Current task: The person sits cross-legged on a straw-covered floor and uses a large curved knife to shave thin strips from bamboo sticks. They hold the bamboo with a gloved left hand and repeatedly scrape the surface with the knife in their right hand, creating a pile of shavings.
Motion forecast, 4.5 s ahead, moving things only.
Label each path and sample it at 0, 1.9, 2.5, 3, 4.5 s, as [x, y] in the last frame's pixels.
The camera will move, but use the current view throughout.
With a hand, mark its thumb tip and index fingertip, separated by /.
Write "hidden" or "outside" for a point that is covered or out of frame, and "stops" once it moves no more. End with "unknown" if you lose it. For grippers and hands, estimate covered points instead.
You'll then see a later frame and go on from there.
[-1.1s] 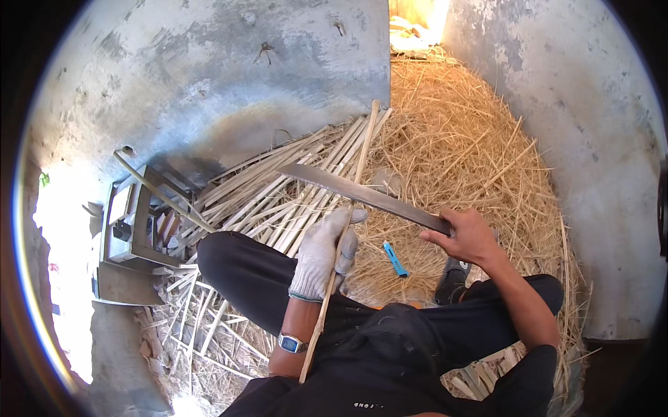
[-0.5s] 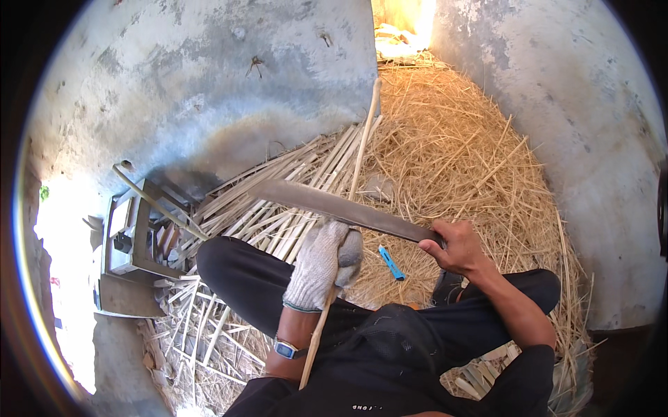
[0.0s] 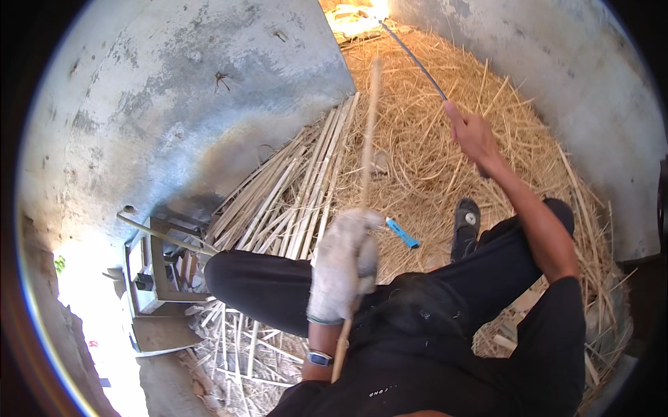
large curved knife: [433, 83] [330, 153] [340, 108] [310, 169] [373, 90]
bamboo stick: [361, 219] [366, 218] [347, 200] [362, 208] [366, 213]
left hand: [356, 215]/[376, 222] [372, 216]/[376, 200] [348, 201]/[362, 192] [365, 216]/[370, 203] [357, 224]/[381, 212]
right hand: [443, 112]/[458, 144] [393, 178]/[424, 187] [414, 158]/[421, 173] [398, 187]/[424, 185] [404, 112]/[430, 118]

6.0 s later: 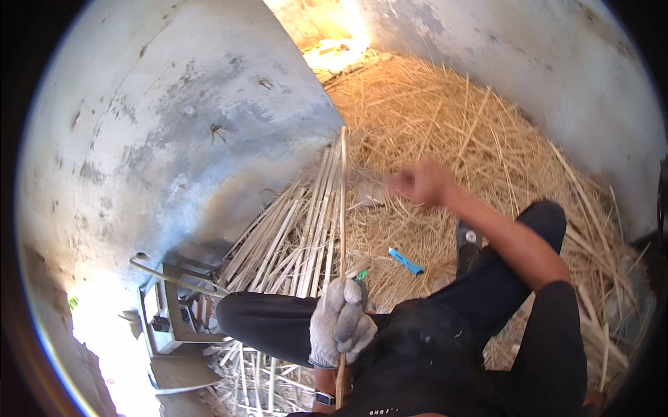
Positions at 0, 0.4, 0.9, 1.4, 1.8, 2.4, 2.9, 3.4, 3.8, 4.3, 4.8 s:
large curved knife: [360, 177] [419, 99] [315, 198] [340, 235] [324, 237] [402, 108] [313, 238] [321, 182] [425, 95] [315, 244] [315, 261]
bamboo stick: [342, 266] [320, 257] [333, 240] [343, 244] [341, 244] [371, 248] [336, 248] [333, 254] [325, 262] [322, 260] [339, 262]
left hand: [335, 286]/[350, 297] [322, 270]/[334, 261] [321, 261]/[346, 265] [332, 261]/[351, 267] [334, 263]/[355, 269] [349, 289]/[363, 303] [325, 269]/[334, 283] [325, 273]/[336, 287] [327, 307]/[341, 315] [324, 274]/[342, 276] [340, 285]/[353, 286]
right hand: [395, 175]/[422, 179] [434, 121]/[444, 145] [393, 223]/[411, 199] [392, 236]/[420, 200] [386, 241]/[418, 210] [402, 135]/[429, 161] [383, 233]/[409, 215] [381, 205]/[411, 201] [425, 106]/[446, 136] [385, 237]/[404, 216] [381, 245]/[406, 224]

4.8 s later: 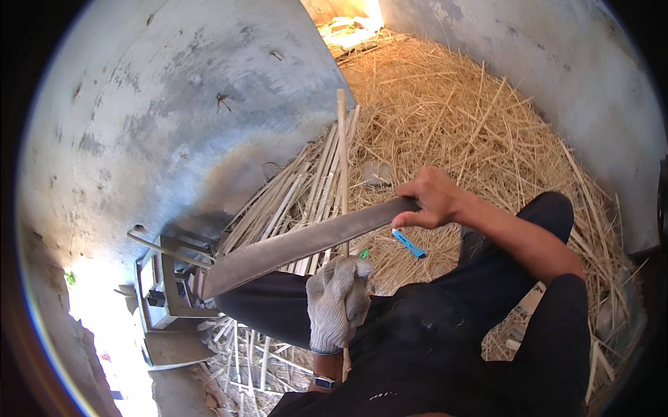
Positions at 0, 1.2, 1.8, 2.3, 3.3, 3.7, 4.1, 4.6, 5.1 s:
large curved knife: [318, 238] [432, 48] [327, 193] [321, 173] [346, 125] [318, 220] [336, 216] [348, 222] [332, 172]
bamboo stick: [345, 240] [351, 232] [347, 227] [347, 227] [348, 231] [335, 230] [326, 234] [336, 229] [352, 225]
left hand: [346, 264]/[359, 266] [338, 259]/[359, 272] [343, 245]/[358, 238] [351, 245]/[356, 234] [349, 239]/[362, 235] [321, 224]/[345, 229] [311, 233]/[325, 246] [328, 239]/[343, 255] [340, 247]/[366, 240]
right hand: [390, 224]/[415, 204] [447, 87]/[444, 128] [399, 212]/[402, 192] [387, 194]/[397, 176] [380, 142]/[404, 142] [368, 222]/[390, 201] [396, 213]/[409, 184] [402, 204]/[436, 177] [399, 175]/[425, 160]

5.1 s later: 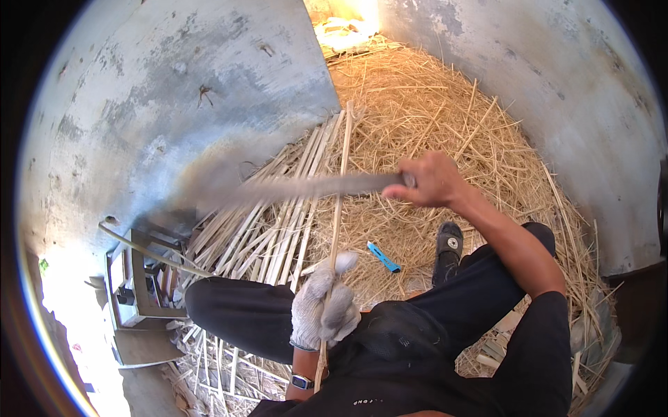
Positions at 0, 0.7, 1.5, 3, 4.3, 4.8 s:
large curved knife: [313, 187] [297, 251] [409, 85] [337, 125] [425, 76] [296, 212]
bamboo stick: [334, 248] [321, 235] [356, 287] [291, 234] [347, 253] [313, 253]
left hand: [320, 271]/[348, 266] [324, 241]/[330, 227] [356, 347]/[338, 360] [272, 284]/[325, 287] [350, 295]/[360, 288] [319, 264]/[321, 254]
right hand: [385, 196]/[411, 181] [381, 244]/[401, 211] [418, 126]/[451, 138] [405, 173]/[422, 189] [429, 107]/[449, 135] [389, 228]/[415, 211]

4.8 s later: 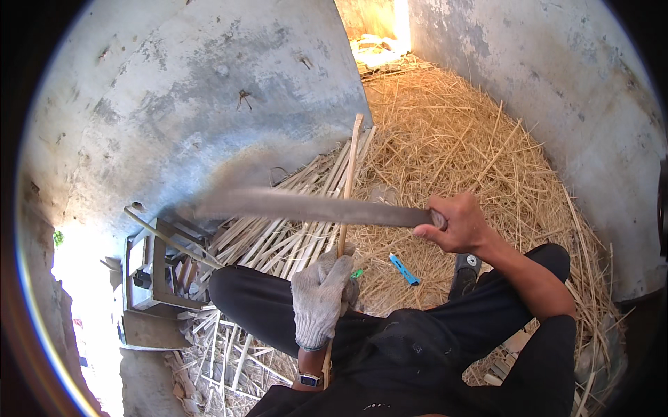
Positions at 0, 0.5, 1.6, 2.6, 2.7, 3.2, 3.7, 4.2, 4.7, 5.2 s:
large curved knife: [329, 210] [461, 116] [490, 106] [501, 104] [474, 90] [350, 121] [445, 108] [428, 58] [336, 132] [327, 148]
bamboo stick: [341, 248] [328, 244] [355, 249] [335, 246] [325, 242] [345, 230] [369, 262] [339, 236] [340, 240] [336, 235]
left hand: [346, 258]/[348, 251] [332, 267]/[335, 257] [361, 273]/[362, 254] [335, 277]/[343, 254] [328, 264]/[334, 245] [344, 266]/[350, 244] [356, 325]/[382, 301] [343, 266]/[340, 245] [334, 253]/[365, 252] [348, 240]/[350, 228]
right hand: [414, 230]/[438, 219] [465, 129]/[469, 164] [487, 120]/[482, 148] [500, 116]/[495, 145] [481, 114]/[481, 146] [449, 187]/[455, 186] [452, 139]/[467, 162] [476, 144]/[473, 170] [436, 197]/[444, 193] [434, 205]/[448, 197]

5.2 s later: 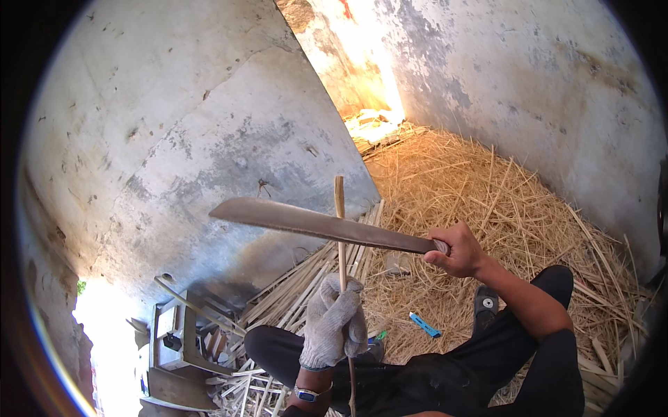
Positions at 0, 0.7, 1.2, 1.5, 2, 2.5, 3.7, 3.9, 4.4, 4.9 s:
large curved knife: [334, 228] [329, 263] [446, 135] [344, 183] [321, 297] [431, 179] [339, 200] [306, 279] [436, 163] [309, 273]
bamboo stick: [343, 290] [345, 299] [374, 334] [344, 321] [349, 324] [328, 323] [341, 317] [346, 317] [334, 328] [340, 319]
left hand: [352, 292]/[354, 284] [340, 304]/[358, 316] [369, 355]/[370, 364] [339, 312]/[355, 318] [348, 320]/[360, 318] [327, 307]/[336, 309] [337, 310]/[353, 312] [343, 314]/[358, 316] [335, 325]/[347, 335] [339, 320]/[349, 325]
right hand: [420, 260]/[437, 250] [418, 273]/[437, 255] [443, 166]/[460, 192] [413, 230]/[435, 239] [393, 296]/[422, 275] [440, 192]/[449, 219] [403, 240]/[421, 248] [389, 285]/[411, 269] [441, 183]/[448, 213] [393, 284]/[412, 273]

